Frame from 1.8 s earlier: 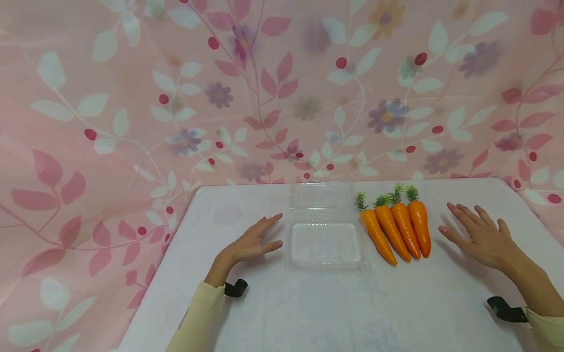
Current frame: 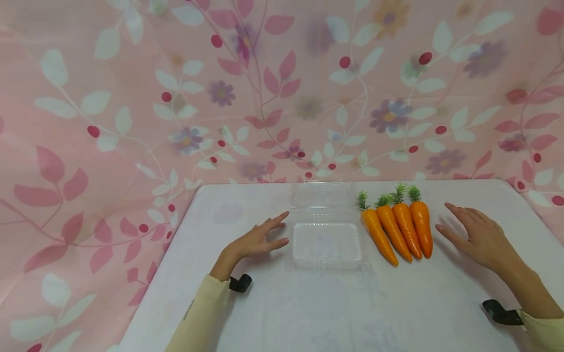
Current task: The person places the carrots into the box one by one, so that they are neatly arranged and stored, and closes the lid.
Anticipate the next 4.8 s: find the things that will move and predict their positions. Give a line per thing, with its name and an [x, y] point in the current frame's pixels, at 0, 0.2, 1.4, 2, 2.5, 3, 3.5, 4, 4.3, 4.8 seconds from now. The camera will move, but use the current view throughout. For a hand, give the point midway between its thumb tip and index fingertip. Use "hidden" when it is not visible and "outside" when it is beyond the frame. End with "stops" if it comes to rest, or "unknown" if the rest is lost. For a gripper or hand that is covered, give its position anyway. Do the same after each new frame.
orange toy carrot: [422, 225] [422, 225] [422, 225] [422, 225] [422, 226] [425, 226] [427, 227] [435, 222] [440, 219] [432, 214]
right hand: [441, 218] [440, 217] [430, 221] [426, 225] [425, 229] [428, 232] [433, 232] [440, 228] [444, 223] [435, 219]

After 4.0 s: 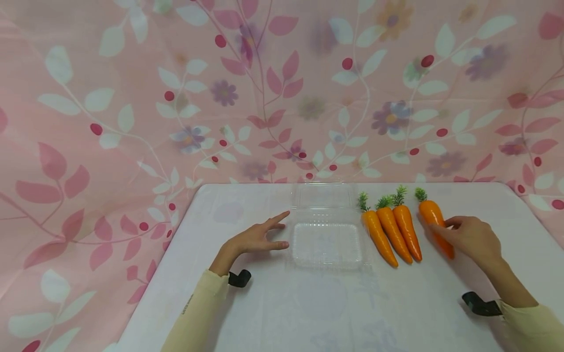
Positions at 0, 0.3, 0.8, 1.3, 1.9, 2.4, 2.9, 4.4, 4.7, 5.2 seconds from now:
orange toy carrot: [435, 224] [440, 220] [433, 215] [415, 210] [392, 215] [375, 216] [359, 218] [330, 234] [329, 236] [328, 241]
right hand: [441, 230] [444, 225] [436, 220] [418, 214] [394, 217] [375, 218] [357, 221] [328, 240] [328, 243] [327, 248]

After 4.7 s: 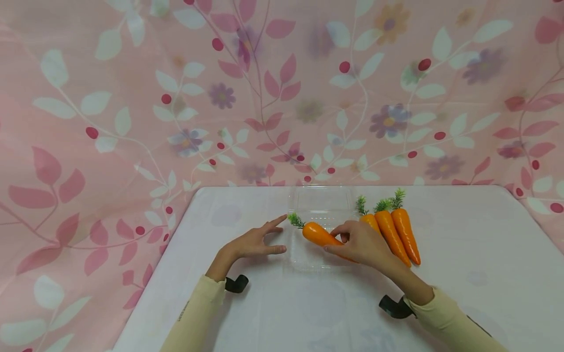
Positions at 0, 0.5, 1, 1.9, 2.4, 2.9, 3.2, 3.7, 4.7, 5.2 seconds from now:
orange toy carrot: [327, 240] [326, 245] [323, 252] [324, 257] stops
right hand: [326, 246] [325, 252] [323, 257] [323, 262] [322, 263] [321, 258] [322, 254] [330, 244] [360, 227] [376, 224]

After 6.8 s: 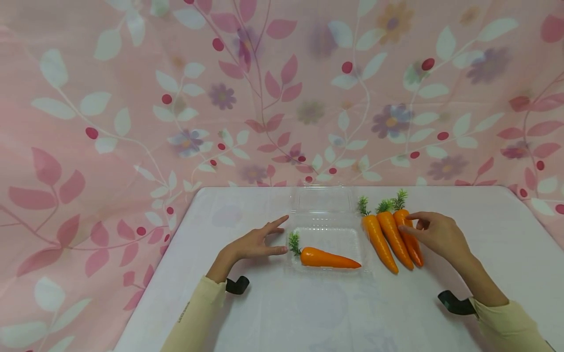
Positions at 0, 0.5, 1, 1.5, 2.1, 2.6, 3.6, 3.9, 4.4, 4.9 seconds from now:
orange toy carrot: [407, 233] [407, 233] [407, 233] [408, 233] [408, 233] [408, 233] [412, 229] [410, 228] [405, 225] [397, 224]
right hand: [405, 226] [409, 227] [408, 228] [408, 228] [407, 229] [407, 230] [410, 226] [408, 225] [403, 221] [394, 221]

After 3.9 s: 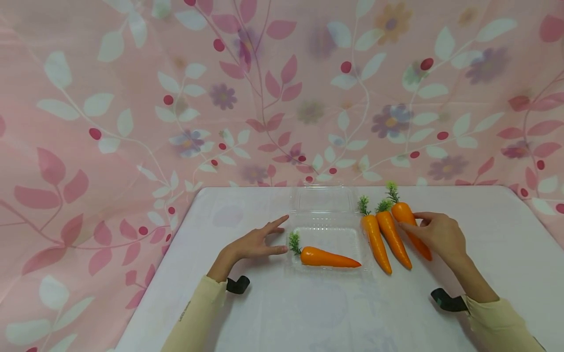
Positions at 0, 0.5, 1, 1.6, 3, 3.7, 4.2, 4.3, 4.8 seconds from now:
orange toy carrot: [410, 227] [405, 225] [396, 223] [383, 222] [344, 225] [333, 235] [330, 240] stops
right hand: [408, 224] [403, 221] [393, 220] [379, 220] [335, 222] [324, 232] [322, 239] stops

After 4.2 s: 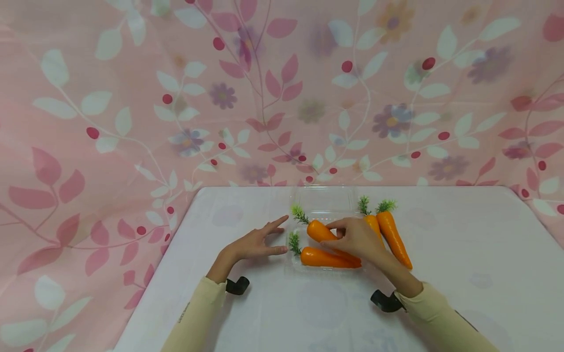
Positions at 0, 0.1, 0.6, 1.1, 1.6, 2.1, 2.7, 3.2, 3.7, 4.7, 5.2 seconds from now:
right hand: [322, 240] [321, 240] [321, 242] [321, 245] [320, 246] [324, 244] [329, 239] [327, 246] [325, 246] [328, 244] [334, 240]

